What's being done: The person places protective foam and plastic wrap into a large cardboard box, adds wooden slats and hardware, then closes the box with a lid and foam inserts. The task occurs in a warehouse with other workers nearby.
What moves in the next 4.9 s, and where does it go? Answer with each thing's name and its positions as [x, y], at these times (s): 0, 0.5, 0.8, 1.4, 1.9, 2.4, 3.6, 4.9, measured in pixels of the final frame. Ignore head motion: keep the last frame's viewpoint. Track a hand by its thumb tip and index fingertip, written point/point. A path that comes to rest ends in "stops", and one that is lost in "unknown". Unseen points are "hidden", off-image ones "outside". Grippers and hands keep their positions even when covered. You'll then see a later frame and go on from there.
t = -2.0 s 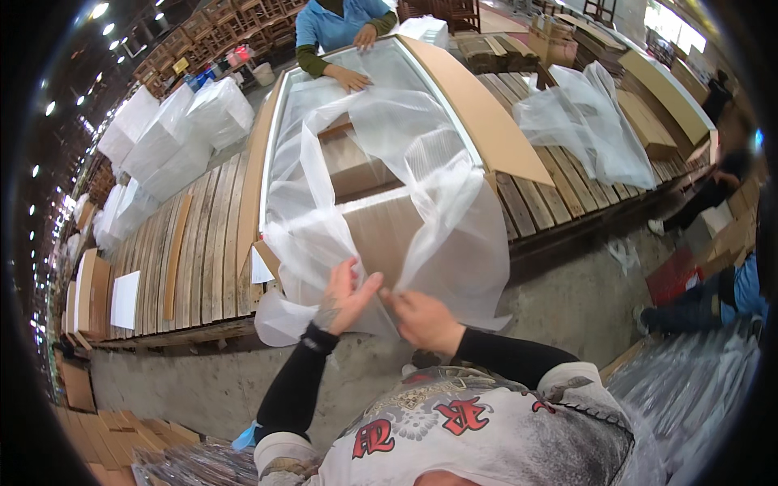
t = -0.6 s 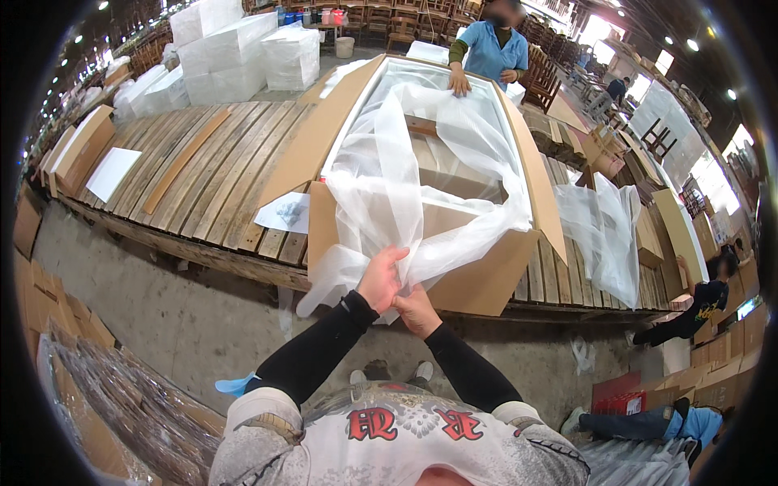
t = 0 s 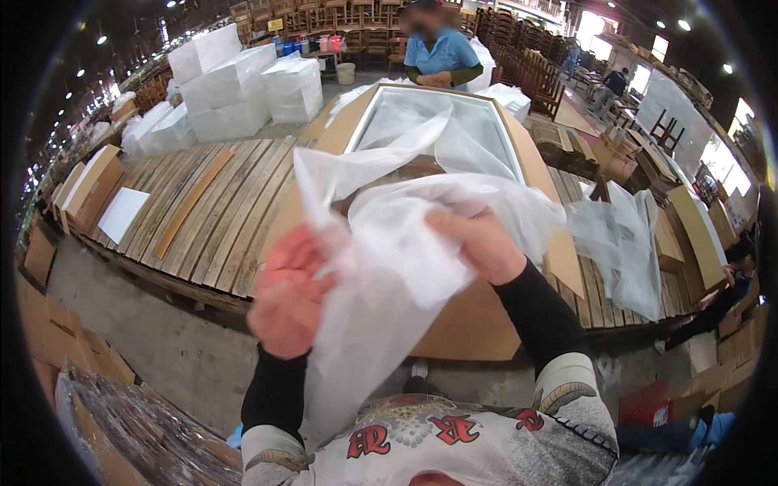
translucent white foam wrap sheet: [407, 243] [424, 200] [407, 195] [428, 192] [433, 200] [427, 203] [420, 213] [447, 178]
left hand: [279, 281]/[309, 220] [426, 107]/[422, 83] [351, 201]/[334, 156] [403, 152]/[384, 153] [393, 153]/[381, 136] [408, 145]/[403, 134] [379, 120]/[375, 96] [276, 279]/[267, 278]
right hand: [440, 220]/[420, 205] [448, 172]/[439, 173] [446, 148]/[439, 152] [474, 130]/[452, 137] [476, 136]/[465, 140] [452, 162]/[459, 167] [455, 130]/[458, 123] [332, 285]/[336, 273]

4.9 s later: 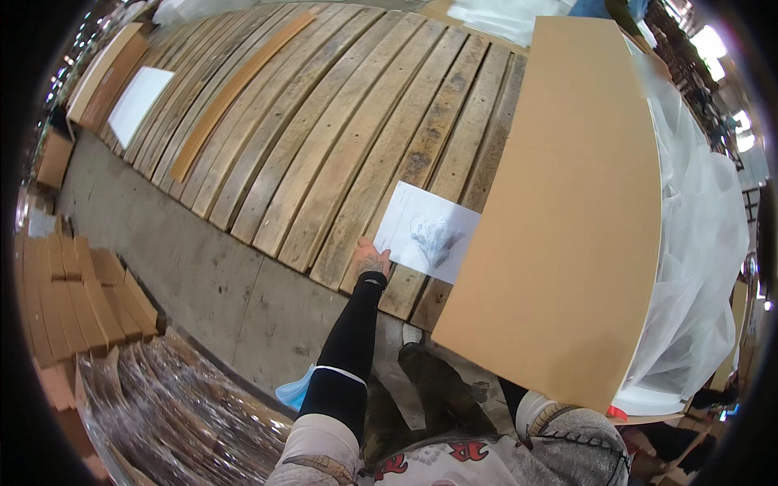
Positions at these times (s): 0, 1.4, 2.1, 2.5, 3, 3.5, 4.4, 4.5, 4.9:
translucent white foam wrap sheet: [693, 261] [693, 261] [693, 261] [693, 261] [693, 261] [693, 261] [693, 261] [693, 261] [661, 266]
paper sheet with hardware packet: [428, 233] [399, 243] [290, 317] [533, 456] [708, 331] [698, 224] [693, 206] [703, 216] [688, 198]
left hand: [383, 251]/[366, 245] [347, 250]/[344, 243] [211, 287]/[212, 275] [255, 360]/[270, 311] [685, 291]/[680, 268] [674, 188]/[669, 179] [679, 186]/[673, 158] [688, 207]/[683, 175] [661, 220]/[645, 188]
right hand: [471, 284]/[479, 267] [448, 238]/[452, 232] [369, 327]/[364, 306] [635, 389]/[633, 356] [724, 300]/[721, 285] [707, 213]/[705, 205] [688, 202]/[691, 202] [697, 198]/[707, 189] [677, 233]/[678, 210]

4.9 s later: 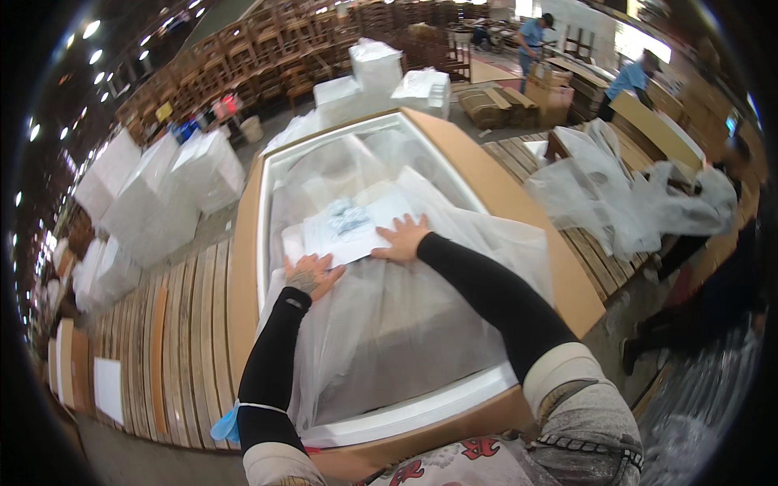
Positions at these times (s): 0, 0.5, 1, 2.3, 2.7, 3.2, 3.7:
translucent white foam wrap sheet: [395, 286] [439, 308] [384, 289] [364, 267] stops
left hand: [343, 271]/[328, 260] [478, 309]/[476, 261] [496, 278]/[485, 260] [456, 437]/[453, 432] outside outside outside
right hand: [372, 256]/[380, 226] [582, 454]/[547, 432] [583, 476]/[586, 476] [520, 416]/[517, 411] [418, 465]/[414, 461] [361, 458]/[368, 444] [174, 453]/[177, 451]

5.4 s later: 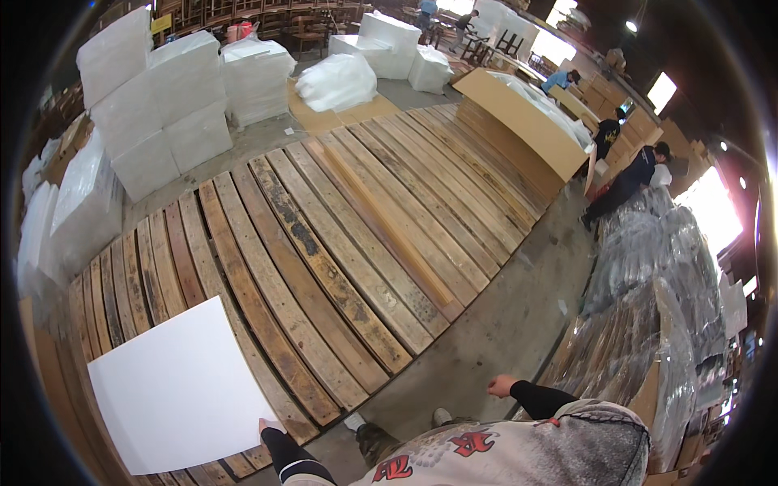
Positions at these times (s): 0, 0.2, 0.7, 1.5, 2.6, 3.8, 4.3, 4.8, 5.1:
white foam board: [176, 391] [182, 386] [196, 353] [318, 185] [386, 148] [567, 98] [537, 115] [531, 117] [532, 119]
long brown cardboard strip: [387, 225] [387, 225] [387, 225] [387, 225] [516, 191] [638, 164] [622, 151] [604, 126] [588, 119]
left hand: [258, 410]/[268, 426] [255, 401]/[267, 405] [244, 376]/[248, 374] [383, 277]/[372, 268] [432, 209]/[416, 202] [569, 119]/[567, 118] [556, 135]/[550, 134] [558, 139]/[553, 137] [559, 144]/[550, 139]
right hand: [487, 389]/[490, 388] [487, 384]/[488, 381] [479, 391]/[478, 388] [487, 305]/[483, 300] [543, 260]/[540, 257] [631, 203]/[630, 202] [625, 190]/[623, 186] [614, 162]/[612, 158] [598, 143]/[596, 140]

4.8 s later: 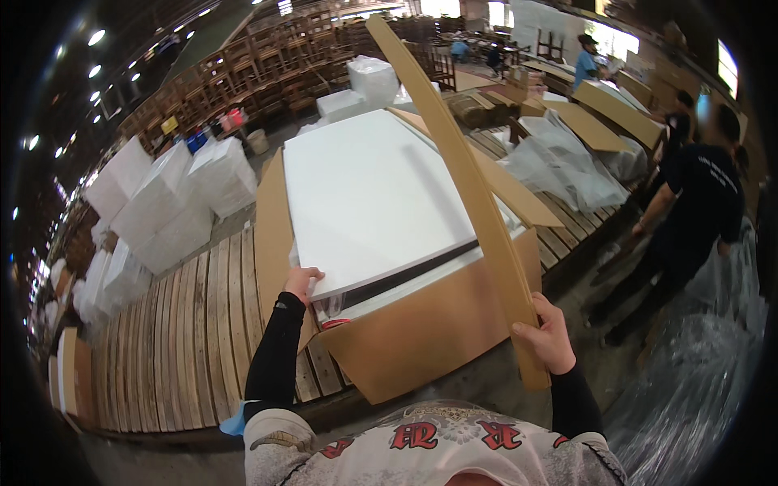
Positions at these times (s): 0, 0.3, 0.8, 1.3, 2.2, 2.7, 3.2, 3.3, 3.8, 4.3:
white foam board: [371, 200] [382, 202] [380, 201] [384, 203] [373, 204] [359, 183] stops
long brown cardboard strip: [468, 188] [422, 182] [377, 189] [370, 192] [320, 145] stops
left hand: [318, 274]/[318, 268] [328, 283]/[308, 275] [329, 275]/[309, 265] [324, 256]/[301, 239] [320, 273]/[307, 256] [527, 266]/[528, 261] [514, 344]/[503, 345] [514, 335]/[502, 337] [538, 290]/[535, 290] [523, 302]/[517, 303]
right hand: [516, 330]/[514, 313] [475, 251]/[472, 240] [413, 225]/[415, 223] [399, 230]/[401, 227] [473, 223]/[491, 208] [570, 334]/[576, 324] [617, 416]/[617, 421] [607, 402]/[607, 406] [604, 316]/[604, 315] [608, 335]/[607, 336]

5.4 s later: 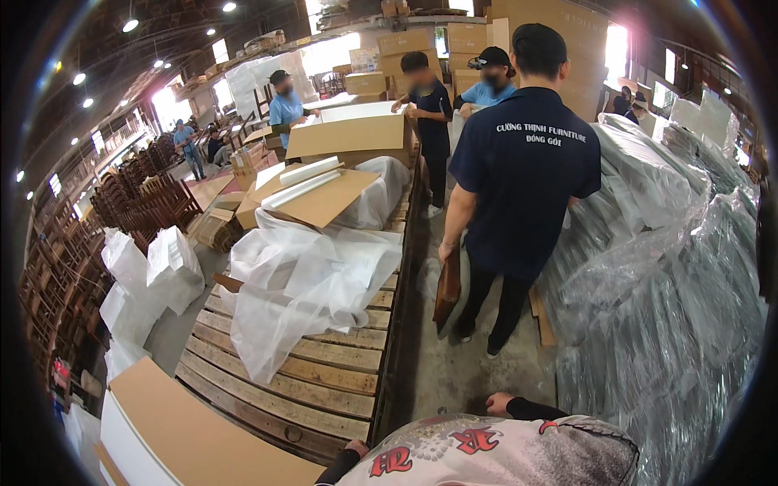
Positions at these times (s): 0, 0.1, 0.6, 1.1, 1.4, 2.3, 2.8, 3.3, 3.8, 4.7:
left hand: [375, 447]/[370, 446] [377, 445]/[372, 445] [372, 446]/[369, 448] [378, 449]/[375, 449] [411, 464]/[408, 463] [420, 474]/[417, 473] [410, 472]/[405, 472] [405, 467]/[400, 466] stops
right hand: [487, 413]/[486, 405] [480, 412]/[479, 403] [479, 415]/[478, 407] [495, 414]/[492, 405] [522, 421]/[522, 415] [519, 427]/[516, 420] [521, 423]/[518, 417] [522, 425]/[519, 420] [522, 421]/[520, 416] [525, 415]/[522, 410]

